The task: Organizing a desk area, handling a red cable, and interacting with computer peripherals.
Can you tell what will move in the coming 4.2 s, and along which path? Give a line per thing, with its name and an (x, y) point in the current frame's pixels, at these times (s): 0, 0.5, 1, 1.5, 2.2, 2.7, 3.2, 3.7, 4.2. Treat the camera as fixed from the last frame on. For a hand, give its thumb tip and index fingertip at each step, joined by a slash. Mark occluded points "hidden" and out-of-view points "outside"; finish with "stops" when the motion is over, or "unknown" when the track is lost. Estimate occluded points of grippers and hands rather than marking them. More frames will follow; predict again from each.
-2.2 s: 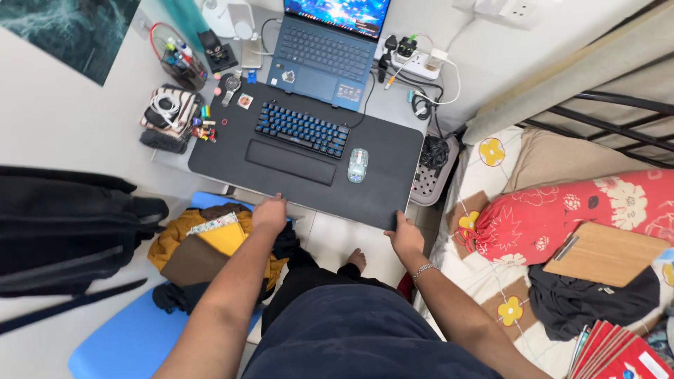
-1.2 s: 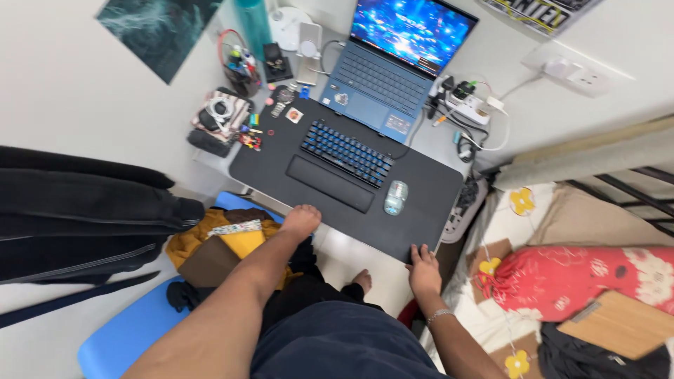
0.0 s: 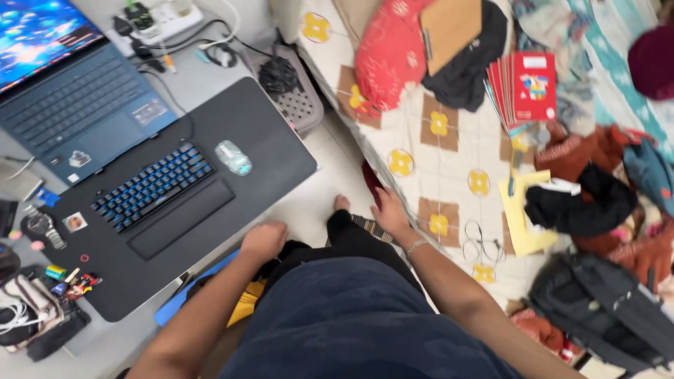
black plastic bag: (278, 75) (278, 75) (278, 75) (278, 75) (296, 75) (323, 50) (346, 84) (425, 208) (436, 309)
left hand: (286, 233)/(280, 234) (327, 222)/(324, 220) (304, 167)/(302, 167) (310, 106)/(302, 105) (300, 90)/(299, 82) (316, 54)/(309, 31) (356, 83)/(340, 51) (426, 223)/(448, 197) (432, 278)/(433, 282)
right hand: (371, 207)/(377, 186) (399, 249)/(399, 243) (355, 186)/(353, 181) (312, 137)/(311, 138) (327, 140)/(328, 142) (328, 55)/(308, 60) (346, 79)/(328, 88) (419, 205)/(413, 197) (439, 315)/(436, 310)

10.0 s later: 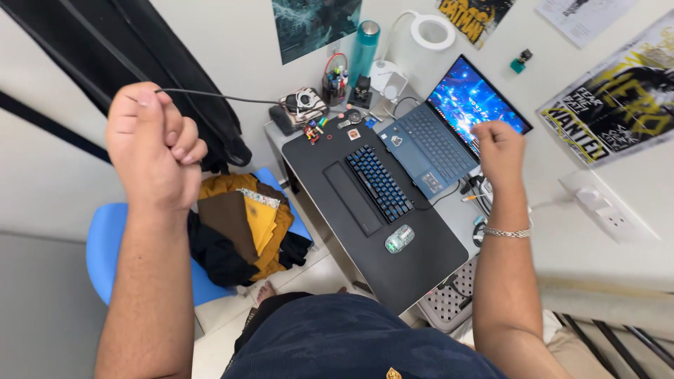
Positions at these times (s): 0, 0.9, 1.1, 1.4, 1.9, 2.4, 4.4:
thin black USB cable: (247, 100) (365, 164) (342, 161) (326, 116) (282, 87) (185, 11) outside
left hand: (144, 91)/(160, 103) (298, 189)/(324, 182) (288, 170)/(300, 173) (264, 123)/(289, 121) (228, 62)/(254, 83) outside outside
right hand: (479, 128)/(477, 132) (421, 145)/(417, 144) (408, 151)/(403, 149) (398, 125)/(398, 121) (282, 135)/(284, 80) (301, 47)/(306, 46) unknown

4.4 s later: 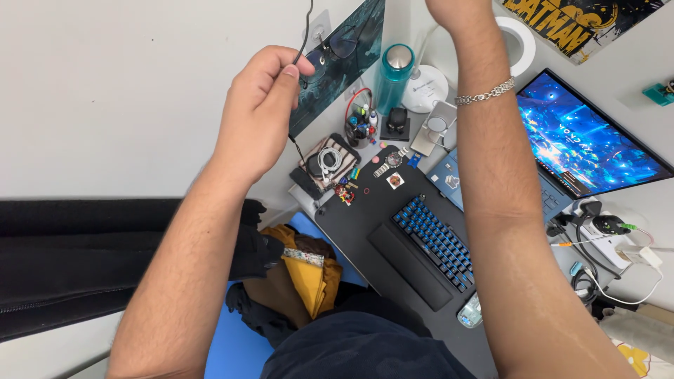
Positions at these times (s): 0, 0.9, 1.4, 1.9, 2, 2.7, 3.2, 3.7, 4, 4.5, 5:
thin black USB cable: (304, 42) (344, 24) (409, 30) (413, 44) (414, 45) (389, 63) (371, 76) (374, 72) (375, 70) (368, 71) (369, 74)
pen holder with pens: (360, 126) (360, 126) (360, 126) (360, 126) (360, 126) (360, 126) (360, 126) (360, 126) (360, 126) (381, 111) (390, 117)
left hand: (295, 72)/(310, 75) (339, 68)/(342, 70) (399, 45)/(395, 44) (390, 59)/(389, 53) (389, 63)/(385, 58) (390, 80)/(385, 78) (362, 95)/(359, 94) (363, 97)/(360, 92) (361, 97)/(359, 92) (362, 91)/(361, 89) (363, 92)/(361, 89)

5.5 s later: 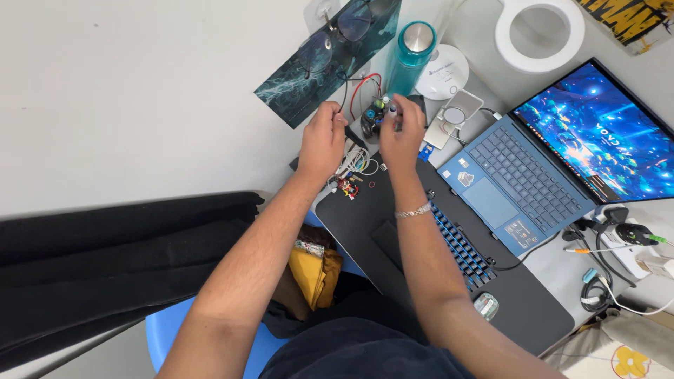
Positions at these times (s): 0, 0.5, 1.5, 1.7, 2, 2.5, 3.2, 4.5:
thin black USB cable: (345, 91) (353, 103) (353, 91) (360, 86) hidden hidden hidden hidden
pen holder with pens: (377, 118) (375, 117) (371, 115) (371, 115) (371, 115) (397, 119) (386, 114) (330, 101)
left hand: (340, 114)/(338, 113) (339, 134)/(339, 131) (341, 138)/(338, 134) (327, 196)/(325, 190) (316, 240)/(316, 235) (324, 244)/(325, 241) (328, 248)/(330, 244) (389, 347)/(389, 340)
right hand: (380, 119)/(395, 92) (371, 74)/(368, 64) (365, 61)/(368, 56) (364, 67)/(369, 57) (370, 69)/(373, 64) (402, 140)/(411, 133) (386, 129)/(407, 112) (450, 356)/(450, 344)

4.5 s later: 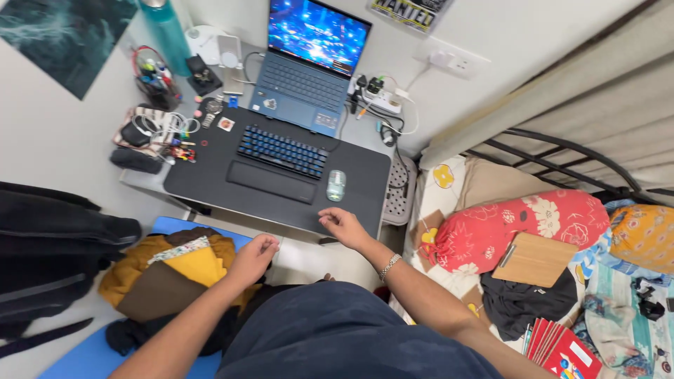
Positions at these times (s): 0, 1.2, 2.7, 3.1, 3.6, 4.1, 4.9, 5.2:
translucent computer mouse: (336, 185) (336, 185) (300, 180) stops
left hand: (276, 246)/(276, 244) (229, 303)/(229, 312) (221, 192)/(213, 176) (234, 187)/(229, 163) stops
right hand: (322, 221)/(320, 215) (266, 277)/(271, 283) (295, 185)/(299, 170) (291, 186)/(293, 174) (293, 187)/(301, 174) (292, 187)/(300, 174) stops

